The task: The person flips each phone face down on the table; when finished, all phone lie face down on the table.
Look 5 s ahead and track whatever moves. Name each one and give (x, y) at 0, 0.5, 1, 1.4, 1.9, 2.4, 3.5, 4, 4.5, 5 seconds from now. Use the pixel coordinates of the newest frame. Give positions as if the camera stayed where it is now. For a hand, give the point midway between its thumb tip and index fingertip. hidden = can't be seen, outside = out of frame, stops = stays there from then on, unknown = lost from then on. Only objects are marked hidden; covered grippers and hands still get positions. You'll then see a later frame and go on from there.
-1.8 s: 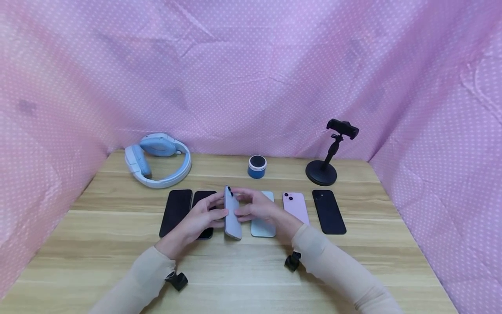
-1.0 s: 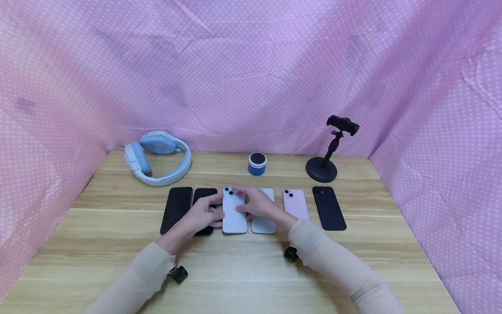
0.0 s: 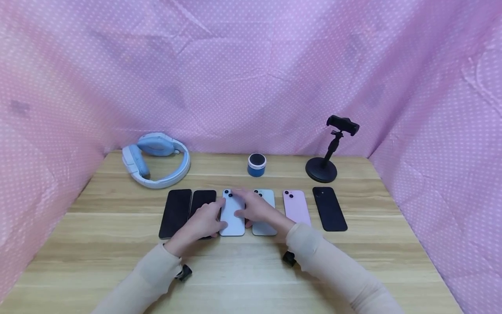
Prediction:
left hand: (224, 214) (217, 210) (194, 214) (191, 213) (191, 213) (191, 214) (194, 211) (199, 203) (198, 199) (197, 199)
right hand: (230, 203) (226, 198) (198, 203) (196, 205) (197, 208) (204, 204) (215, 198) (215, 193) (207, 197) (201, 200)

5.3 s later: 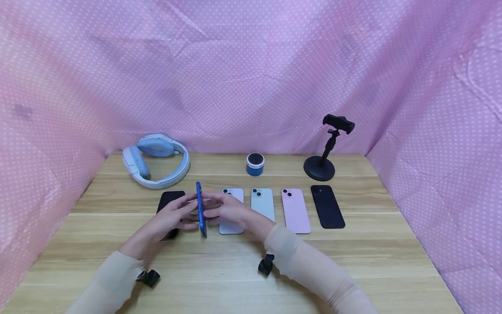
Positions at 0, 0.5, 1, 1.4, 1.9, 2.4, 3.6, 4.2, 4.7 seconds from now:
left hand: (195, 200) (191, 199) (185, 204) (184, 206) (184, 208) (187, 208) (187, 209) (159, 199) (155, 204)
right hand: (197, 205) (195, 208) (193, 211) (193, 210) (194, 208) (196, 210) (196, 206) (182, 195) (173, 205)

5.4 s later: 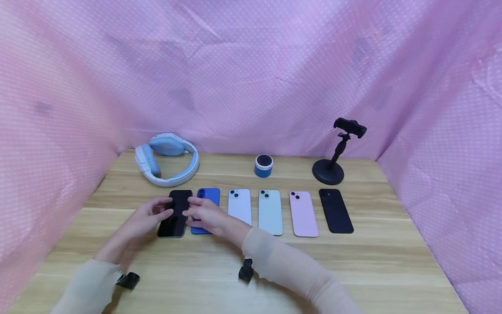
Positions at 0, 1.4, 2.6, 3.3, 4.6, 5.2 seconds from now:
left hand: (168, 206) (168, 206) (172, 204) (169, 203) (154, 203) (152, 209)
right hand: (179, 207) (184, 199) (183, 197) (178, 199) (164, 206) (161, 213)

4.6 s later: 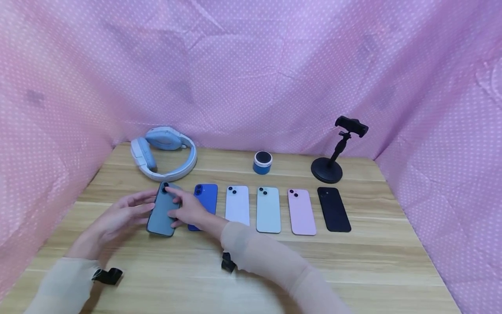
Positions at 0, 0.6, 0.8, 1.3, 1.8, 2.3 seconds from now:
left hand: (150, 199) (147, 205) (150, 206) (151, 207) (151, 207) (145, 190)
right hand: (160, 202) (157, 209) (158, 207) (159, 208) (160, 208) (170, 189)

